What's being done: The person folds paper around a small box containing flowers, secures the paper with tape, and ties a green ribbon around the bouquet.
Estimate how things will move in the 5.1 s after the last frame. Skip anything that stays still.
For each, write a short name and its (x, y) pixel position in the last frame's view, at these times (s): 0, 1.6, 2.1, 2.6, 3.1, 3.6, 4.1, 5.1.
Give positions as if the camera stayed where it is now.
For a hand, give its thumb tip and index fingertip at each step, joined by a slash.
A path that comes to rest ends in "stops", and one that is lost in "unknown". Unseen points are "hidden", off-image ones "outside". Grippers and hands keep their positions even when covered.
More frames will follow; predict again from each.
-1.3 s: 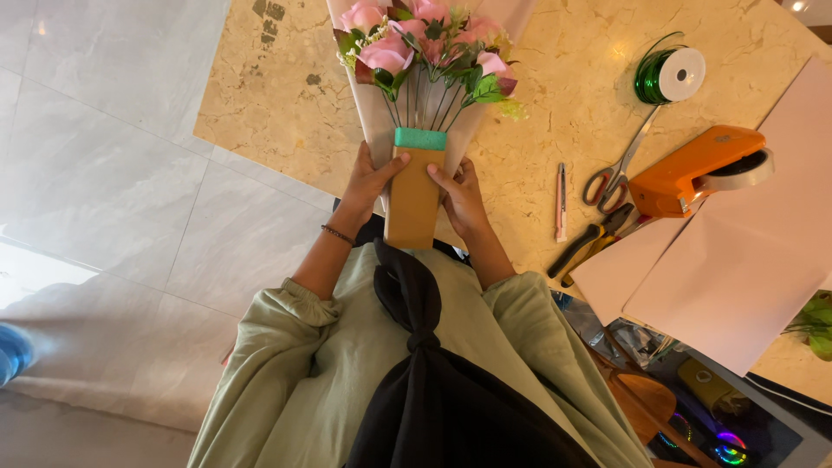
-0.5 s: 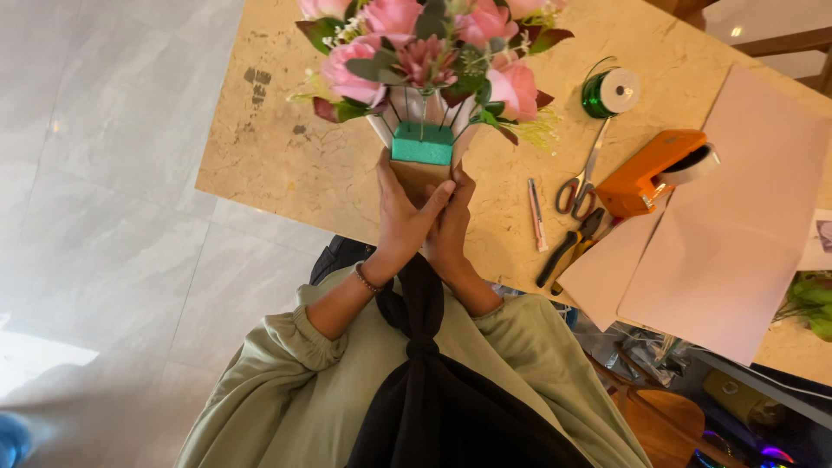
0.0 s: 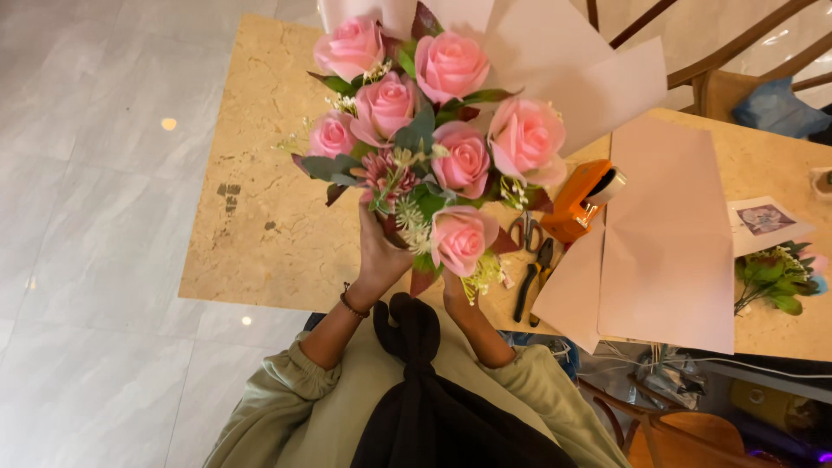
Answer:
pink rose bouquet in a small box with pink wrapping paper: (429, 143) (427, 103) (445, 123) (394, 71) (403, 71) (384, 71) (382, 68) (471, 180)
left hand: (437, 222)/(380, 181) (412, 189)/(361, 167) (414, 200)/(364, 172) (393, 171)/(337, 147) (404, 180)/(355, 149) (383, 173)/(334, 146) (398, 181)/(349, 148) (426, 233)/(405, 210)
right hand: (430, 240)/(434, 216) outside unknown

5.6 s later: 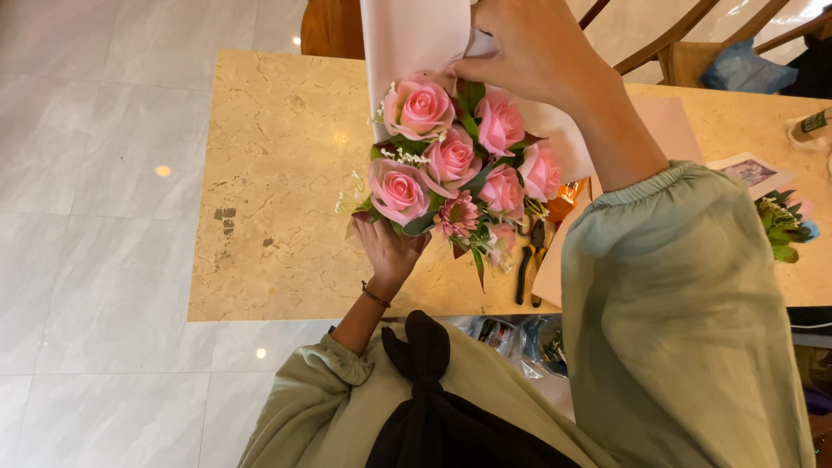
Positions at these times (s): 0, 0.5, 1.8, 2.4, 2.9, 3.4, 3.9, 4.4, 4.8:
pink rose bouquet in a small box with pink wrapping paper: (452, 159) (421, 151) (361, 137) (363, 137) (365, 141) (366, 144) (362, 143) (361, 154) (364, 157)
left hand: (432, 231)/(388, 218) (408, 229)/(373, 224) (378, 215)/(335, 200) (381, 216)/(335, 198) (382, 218)/(338, 201) (381, 219)/(339, 205) (357, 214)/(335, 202) (360, 216)/(334, 214) (360, 218)/(333, 215)

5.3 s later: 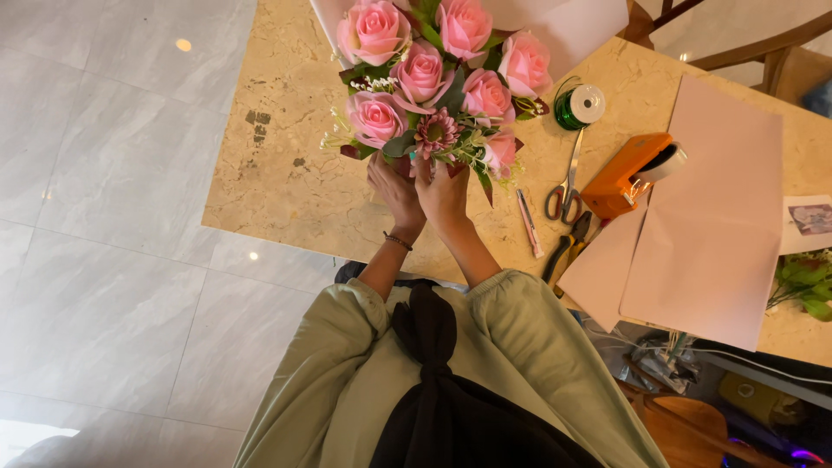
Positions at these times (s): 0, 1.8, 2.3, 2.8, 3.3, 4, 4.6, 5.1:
pink rose bouquet in a small box with pink wrapping paper: (433, 88) (430, 95) (438, 95) (426, 80) (417, 89) (414, 90) (411, 85) (435, 83)
left hand: (410, 160)/(386, 148) (435, 177)/(387, 166) (434, 175)/(392, 167) (423, 167)/(381, 152) (416, 177)/(377, 164) (431, 164)/(386, 164) (426, 164)/(385, 163) (423, 160)/(381, 150)
right hand: (423, 152)/(427, 154) (610, 23)/outside (594, 70)/(616, 92) (602, 150)/(597, 153) (673, 230)/(675, 232) (408, 104)/(402, 81) (394, 96)/(394, 85) (365, 146)/(369, 131)

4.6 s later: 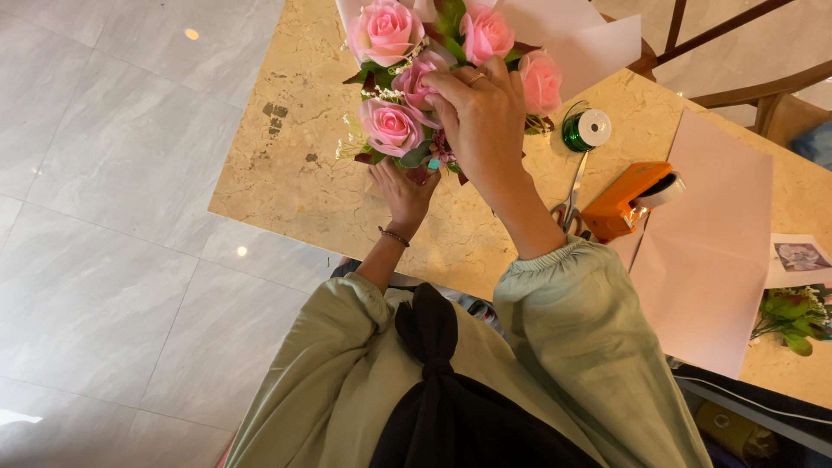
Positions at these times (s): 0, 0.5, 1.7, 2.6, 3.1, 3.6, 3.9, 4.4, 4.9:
pink rose bouquet in a small box with pink wrapping paper: (435, 91) (459, 91) (429, 81) (431, 89) (433, 89) (437, 97) (431, 99) (427, 107) (429, 99)
left hand: (441, 169)/(402, 164) (439, 165)/(399, 151) (399, 151)/(383, 142) (440, 162)/(385, 148) (434, 166)/(387, 153) (427, 175)/(394, 164) (433, 171)/(389, 159) (435, 180)/(404, 153) (431, 173)/(385, 145)
right hand: (426, 97)/(427, 87) (396, 142)/(402, 127) (391, 149)/(394, 153) (440, 160)/(442, 164) (442, 173)/(451, 177) (540, 194)/(539, 188) (515, 142)/(513, 128) (661, 235)/(689, 247) (642, 221)/(639, 228)

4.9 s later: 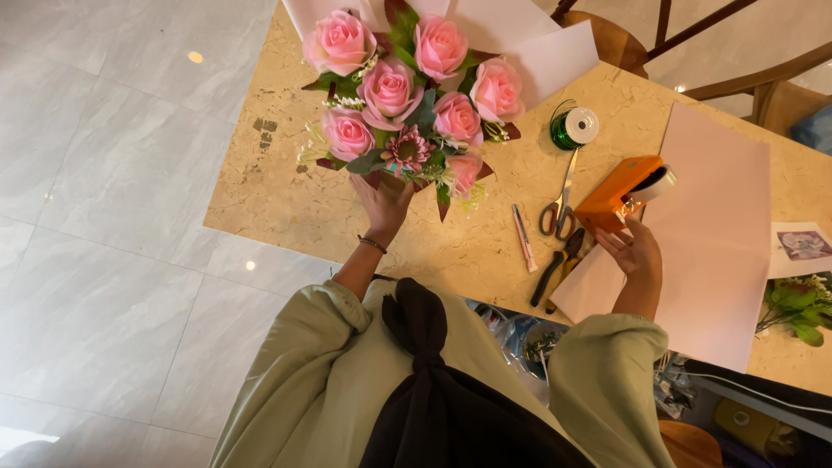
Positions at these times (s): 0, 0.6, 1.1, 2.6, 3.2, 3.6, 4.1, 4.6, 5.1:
pink rose bouquet in a small box with pink wrapping paper: (407, 104) (384, 55) (402, 52) (400, 73) (385, 74) (445, 83) (467, 48) (565, 54) (580, 61)
strip of clear tape: hidden hidden (632, 194) (477, 126) hidden hidden hidden hidden hidden
left hand: (414, 176)/(367, 151) (442, 116)/(413, 106) (472, 107)/(441, 79) (373, 87)/(419, 62) (363, 109)/(386, 117) (377, 140)/(495, 148) (473, 151)/(464, 121) (522, 154)/(501, 106) (522, 147)/(510, 104)
right hand: (630, 213)/(629, 220) (628, 215)/(622, 217) (613, 185)/(640, 171) (494, 126)/(489, 124) (486, 130)/(480, 142) (546, 178)/(488, 184) (513, 130)/(525, 123) (571, 137)/(558, 129) (578, 150)/(566, 148)

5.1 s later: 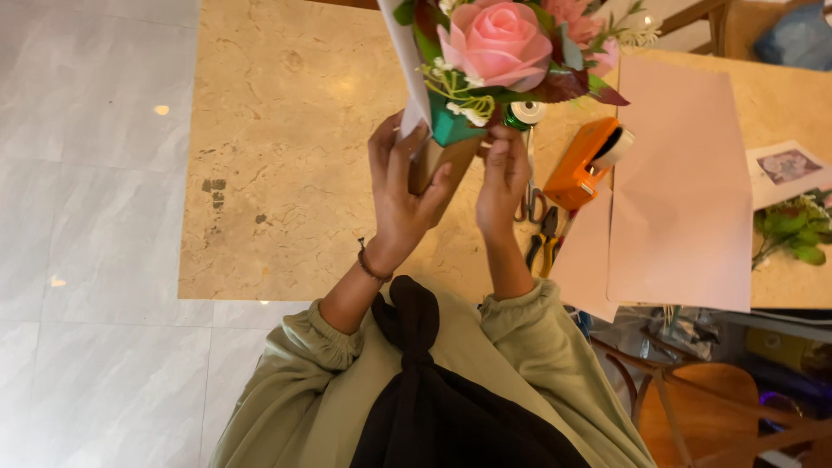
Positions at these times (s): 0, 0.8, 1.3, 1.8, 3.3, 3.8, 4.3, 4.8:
pink rose bouquet in a small box with pink wrapping paper: (481, 72) (462, 66) (511, 55) (526, 49) (518, 62) (518, 61) (486, 68) (472, 69)
strip of clear tape: hidden hidden (577, 178) (475, 148) (436, 139) (425, 130) (415, 145) (403, 159)
left hand: (449, 167)/(424, 130) (440, 158)/(409, 119) (462, 156)/(445, 116) (464, 169)/(457, 132) (446, 167)/(431, 140) (439, 157)/(405, 130) (431, 167)/(396, 119) (433, 188)/(379, 123)
right hand: (512, 151)/(501, 150) (583, 194)/(583, 197) (579, 185)/(580, 174) (472, 154)/(501, 161) (442, 147)/(474, 143) (420, 144)/(458, 124) (434, 160)/(467, 142) (436, 172)/(470, 146)

